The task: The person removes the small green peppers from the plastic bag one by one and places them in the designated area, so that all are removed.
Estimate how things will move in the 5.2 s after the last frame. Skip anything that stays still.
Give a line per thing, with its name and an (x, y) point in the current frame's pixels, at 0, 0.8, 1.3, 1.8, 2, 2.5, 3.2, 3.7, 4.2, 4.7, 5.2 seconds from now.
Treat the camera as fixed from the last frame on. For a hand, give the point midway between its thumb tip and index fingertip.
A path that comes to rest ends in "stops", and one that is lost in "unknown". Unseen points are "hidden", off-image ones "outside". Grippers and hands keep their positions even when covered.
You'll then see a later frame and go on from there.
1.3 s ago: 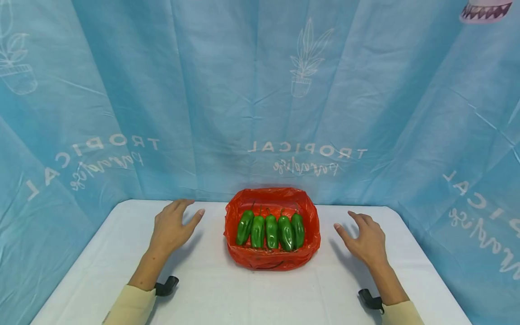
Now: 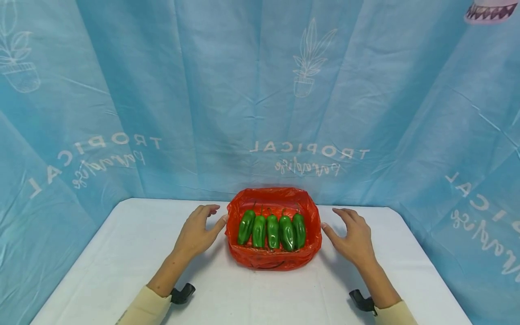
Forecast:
small green pepper: (299, 231) (299, 231) (299, 231) (299, 231) (299, 231) (295, 226) (296, 226) (296, 225) (296, 223) (297, 220) (301, 216)
left hand: (218, 212) (228, 212) stops
right hand: (322, 217) (303, 218) (291, 218) (283, 216) (282, 217) (285, 224) (290, 224) (292, 223) (291, 220) (292, 216) (297, 209)

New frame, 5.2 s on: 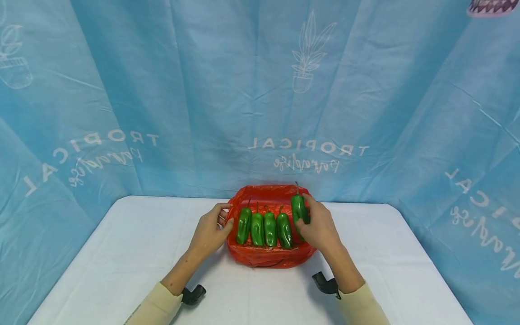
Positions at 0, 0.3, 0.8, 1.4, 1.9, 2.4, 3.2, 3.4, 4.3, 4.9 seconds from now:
small green pepper: (300, 214) (304, 213) (315, 212) (326, 212) (328, 216) (329, 221) stops
right hand: (295, 206) (299, 204) (311, 203) (320, 203) (323, 208) (323, 214) (322, 218) (323, 219) (319, 209) (309, 208)

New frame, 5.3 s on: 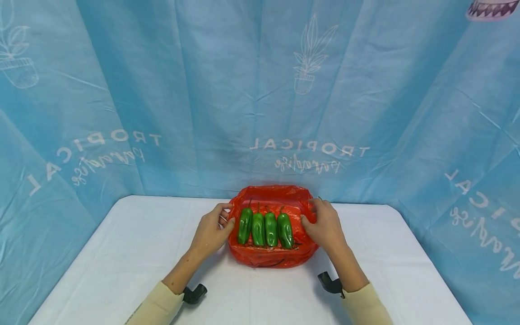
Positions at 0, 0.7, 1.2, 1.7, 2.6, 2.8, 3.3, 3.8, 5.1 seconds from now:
small green pepper: (285, 230) (285, 230) (285, 230) (285, 230) (286, 227) (287, 226) (290, 223) (293, 219) (323, 210)
right hand: (299, 209) (282, 215) (278, 222) (278, 224) (281, 225) (281, 223) (284, 220) (287, 216) (317, 206)

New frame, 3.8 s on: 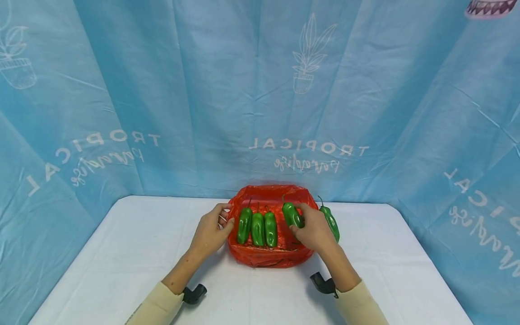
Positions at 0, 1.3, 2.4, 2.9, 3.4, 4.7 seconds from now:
small green pepper: (292, 218) (323, 209) (340, 216) (343, 220) (345, 223) (345, 226)
right hand: (287, 215) (316, 205) (334, 211) (339, 215) (340, 220) (336, 213)

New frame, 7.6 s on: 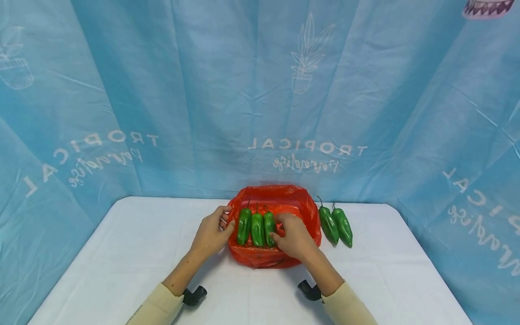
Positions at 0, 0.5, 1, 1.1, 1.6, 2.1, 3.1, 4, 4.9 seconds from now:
small green pepper: (270, 229) (269, 229) (270, 228) (271, 227) (274, 226) (275, 226) (280, 217) (291, 209) (318, 204)
right hand: (266, 226) (262, 229) (263, 230) (264, 230) (270, 232) (273, 232) (278, 221) (291, 214) (316, 208)

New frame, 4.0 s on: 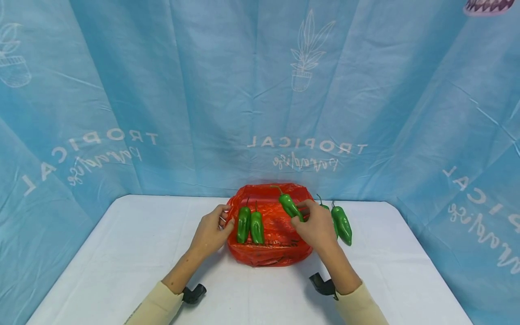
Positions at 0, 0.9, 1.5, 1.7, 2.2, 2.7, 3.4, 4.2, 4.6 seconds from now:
small green pepper: (291, 208) (318, 203) (330, 203) (335, 204) (345, 206) (351, 211) (353, 217) stops
right hand: (291, 212) (316, 206) (328, 206) (332, 207) (342, 209) (348, 212) (351, 217) (351, 222) (352, 223)

